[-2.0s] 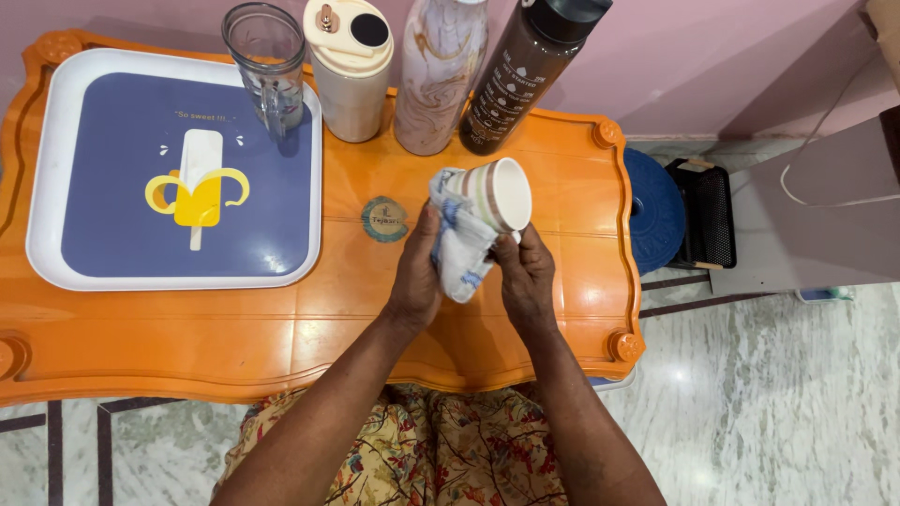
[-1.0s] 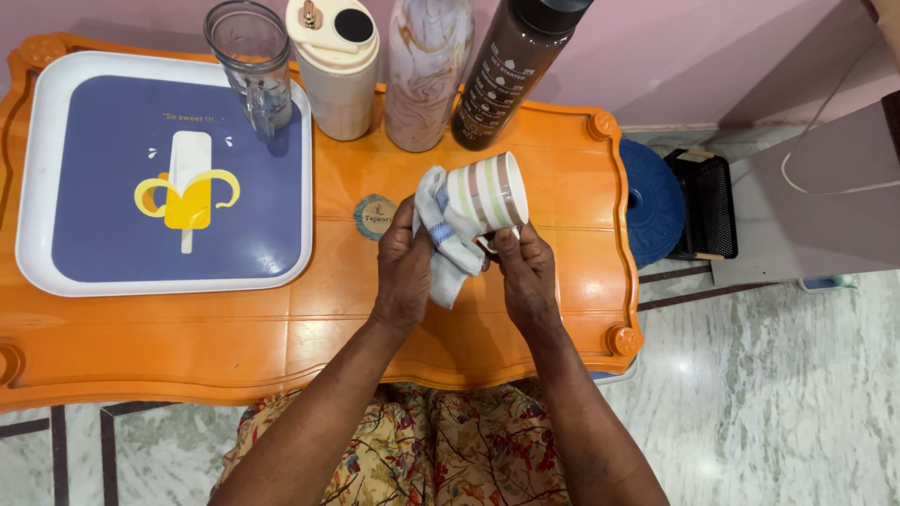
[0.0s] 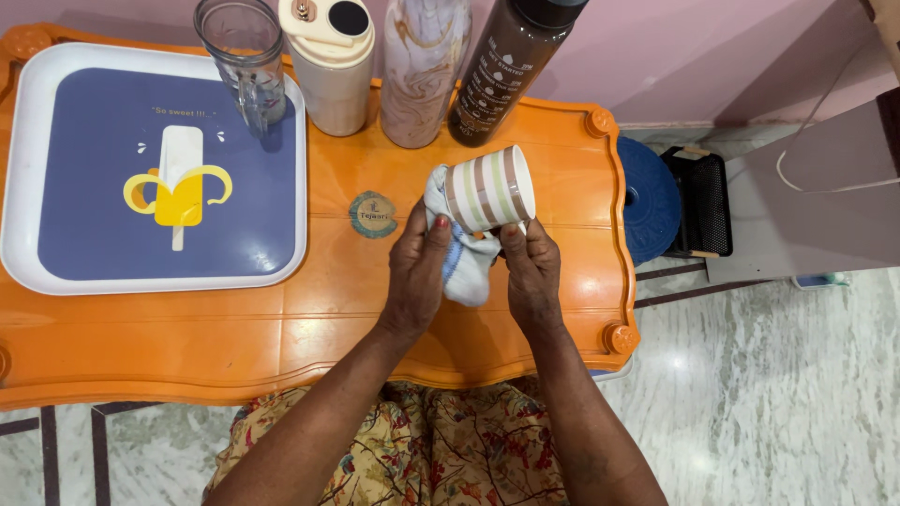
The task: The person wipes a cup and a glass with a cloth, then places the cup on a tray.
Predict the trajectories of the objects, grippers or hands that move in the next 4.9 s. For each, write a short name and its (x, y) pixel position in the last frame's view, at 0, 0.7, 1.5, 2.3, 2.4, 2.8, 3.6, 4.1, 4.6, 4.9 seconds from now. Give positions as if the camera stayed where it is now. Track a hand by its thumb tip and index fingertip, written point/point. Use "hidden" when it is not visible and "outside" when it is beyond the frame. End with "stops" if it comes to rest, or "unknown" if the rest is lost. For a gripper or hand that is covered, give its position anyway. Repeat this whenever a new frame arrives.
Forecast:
striped white mug: (491, 190) (484, 196) (491, 198) (474, 235) (487, 229) (502, 234) (474, 239) (507, 211) (493, 222) (504, 225)
white cloth with blue stripes: (463, 256) (452, 261) (462, 198) (451, 185) (457, 193) (478, 207) (433, 241) (466, 219) (450, 204) (480, 228)
left hand: (442, 221)/(450, 188) (436, 218)/(441, 206) (494, 250)/(488, 203) (451, 218)/(456, 176) (477, 239)/(483, 196) (499, 262)/(513, 219) (455, 225)/(454, 186) (490, 256)/(474, 207) (459, 227)/(445, 200) (488, 257)/(497, 227)
right hand: (514, 230)/(491, 223) (508, 233)/(485, 229) (491, 226)/(476, 229) (500, 246)/(477, 247) (501, 244)/(481, 246) (499, 240)/(488, 238) (513, 243)/(493, 243) (531, 209)/(503, 185) (550, 199)/(501, 184) (538, 200)/(507, 188)

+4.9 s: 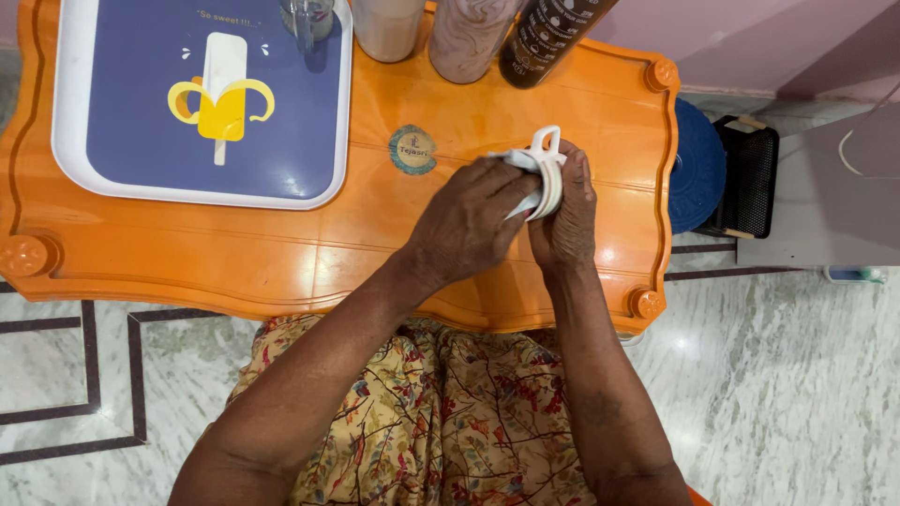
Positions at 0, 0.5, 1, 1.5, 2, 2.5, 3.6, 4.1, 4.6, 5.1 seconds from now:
striped white mug: (544, 180) (523, 187) (531, 181) (539, 196) (532, 202) (532, 186) (568, 170) (538, 170) (499, 146) (537, 140)
white cloth with blue stripes: (520, 180) (511, 244) (512, 257) (493, 203) (518, 258) (501, 264) (520, 162) (484, 171) (451, 155) (474, 213)
left hand: (524, 212)/(540, 180) (545, 246)/(541, 201) (535, 221)/(535, 193) (514, 239)/(526, 222) (538, 257)/(547, 215) (531, 233)/(540, 204) (537, 216)/(508, 133) (527, 214)/(491, 121) (476, 163)/(453, 114) (478, 207)/(469, 168)
right hand: (586, 157)/(551, 141) (558, 157)/(547, 152) (585, 177)/(556, 138) (561, 162)/(541, 153) (562, 160)/(535, 156) (577, 176)/(543, 148) (618, 157)/(562, 141) (562, 162)/(533, 154) (501, 193)/(509, 197) (555, 177)/(561, 188)

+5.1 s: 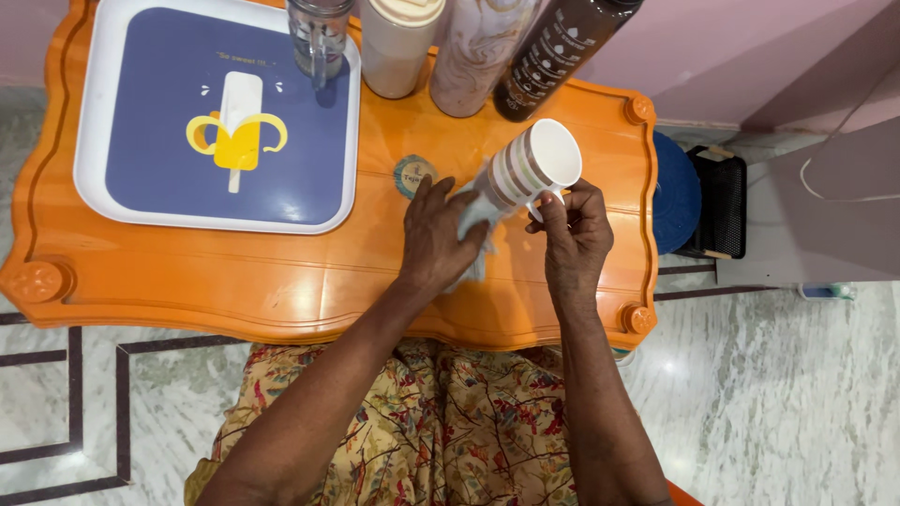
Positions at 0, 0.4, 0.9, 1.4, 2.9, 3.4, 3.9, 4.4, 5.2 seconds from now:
striped white mug: (532, 164) (488, 167) (347, 136) (240, 81) (235, 25) stops
left hand: (478, 228)/(469, 191) (460, 173)/(453, 155) (308, 139)/(312, 120) (176, 96)/(182, 81) (155, 74)/(202, 50) (185, 102)/(262, 116) (368, 101)/(411, 128) (520, 148)/(535, 172) (612, 192)/(639, 206)
right hand: (550, 197)/(555, 207) (493, 206)/(507, 212) (359, 179)/(374, 175) (248, 117)/(270, 123) (281, 112)/(288, 76) (310, 144)/(291, 126) (409, 168)/(400, 154) (511, 212)/(501, 204) (632, 242)/(617, 227)

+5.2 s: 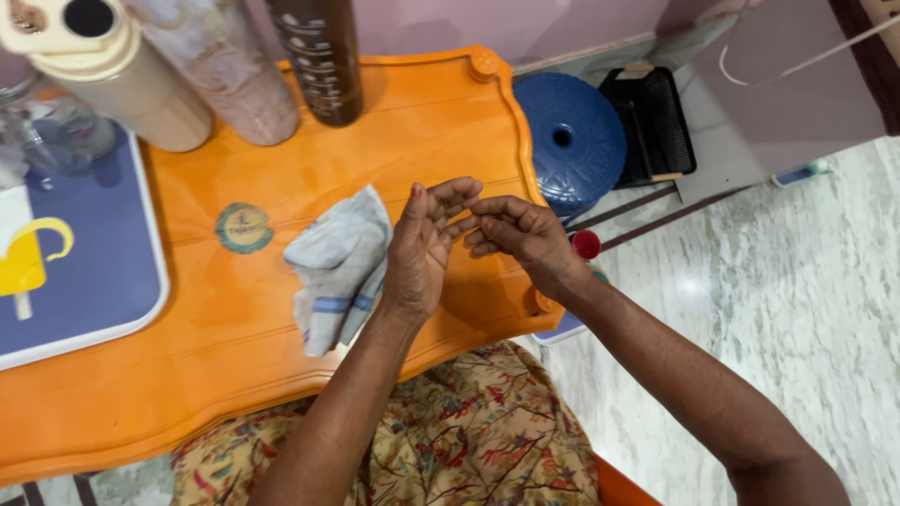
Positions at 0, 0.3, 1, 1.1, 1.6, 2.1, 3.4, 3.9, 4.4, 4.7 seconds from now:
left hand: (411, 189)/(463, 187) (536, 214)/(558, 210) (644, 261)/(652, 262) (646, 263)/(649, 264) (623, 314)/(604, 285) (603, 312)/(583, 282) (583, 308)/(560, 275) (581, 308)/(571, 291) (580, 302)/(566, 285) (587, 307)/(573, 287)
right hand: (488, 221)/(470, 211) (564, 229)/(549, 226) (637, 272)/(627, 268) (638, 274)/(628, 268) (596, 299)/(581, 293) (580, 301)/(568, 292) (551, 286)/(542, 286) (551, 289)/(542, 286) (551, 285)/(545, 282) (548, 286)/(549, 282)

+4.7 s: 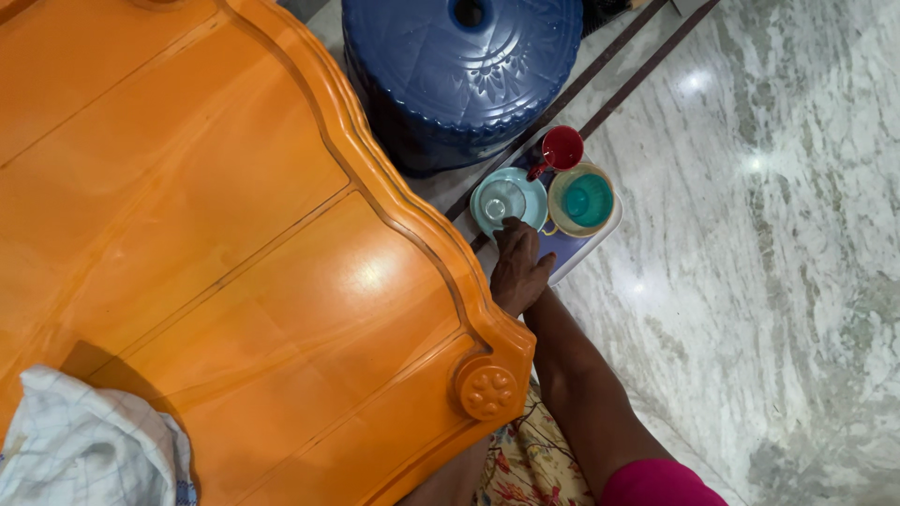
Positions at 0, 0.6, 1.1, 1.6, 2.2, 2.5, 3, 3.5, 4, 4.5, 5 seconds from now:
white cloth with blue stripes: (96, 444) (96, 444) (96, 444) (96, 444) (96, 444) (96, 444) (96, 444) (96, 444) (254, 366) (311, 335) (269, 343)
small clear glass bowl: (502, 202) (522, 230) (559, 260) (581, 347) hidden hidden hidden hidden hidden hidden hidden
left hand: (556, 255)/(534, 232) (515, 243)/(482, 219) (535, 266)/(527, 230) (560, 300)/(534, 246) outside/(434, 400) outside/(283, 465) outside/(169, 463) outside outside outside outside
right hand: (506, 225)/(507, 216) (520, 266)/(520, 258) (571, 254)/(565, 236) (613, 268)/(594, 251) outside/(525, 426) outside/(367, 483) outside/(227, 425) (88, 471)/(93, 374) (143, 446)/(160, 368) (218, 368)/(212, 335) (152, 455)/(137, 454)

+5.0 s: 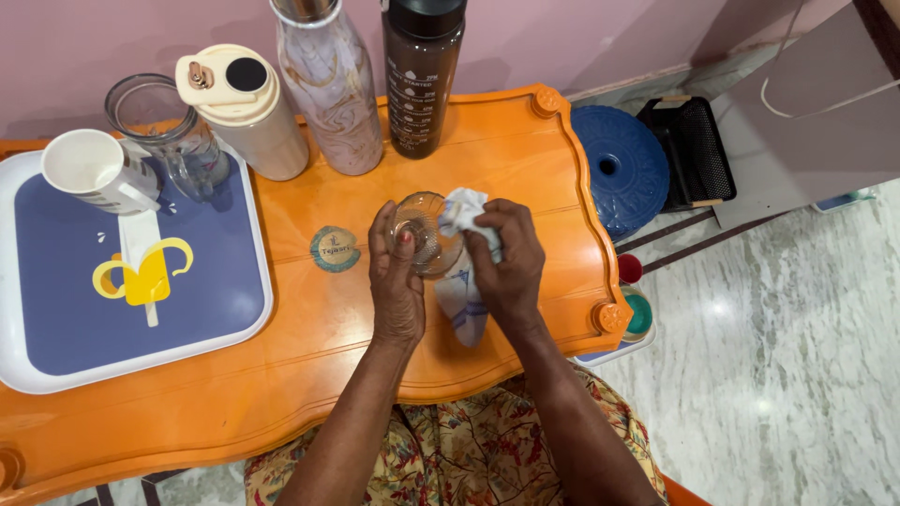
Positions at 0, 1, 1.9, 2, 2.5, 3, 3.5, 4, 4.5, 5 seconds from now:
white cloth with blue stripes: (465, 253) (441, 250) (434, 292) (430, 278) (437, 312) (439, 251) (435, 318) (450, 244) (451, 330) (463, 335)
small clear glass bowl: (425, 233) (446, 244) (427, 230) (424, 231) (434, 225) (423, 229) (427, 234) (438, 242) (435, 237) (431, 236)
left hand: (404, 234)/(391, 203) (415, 227)/(429, 208) (400, 221)/(407, 196) (400, 220)/(407, 196) (438, 244)/(416, 190) (419, 228)/(410, 193) (412, 225)/(415, 201) (423, 222)/(433, 212) (413, 224)/(427, 207) (421, 228)/(422, 207)
right hand: (473, 234)/(481, 224) (452, 253)/(437, 226) (418, 279)/(404, 256) (427, 299)/(408, 258) (427, 267)/(424, 243) (443, 274)/(420, 234) (423, 268)/(416, 233) (446, 268)/(427, 238) (426, 266)/(416, 254) (439, 266)/(429, 255)

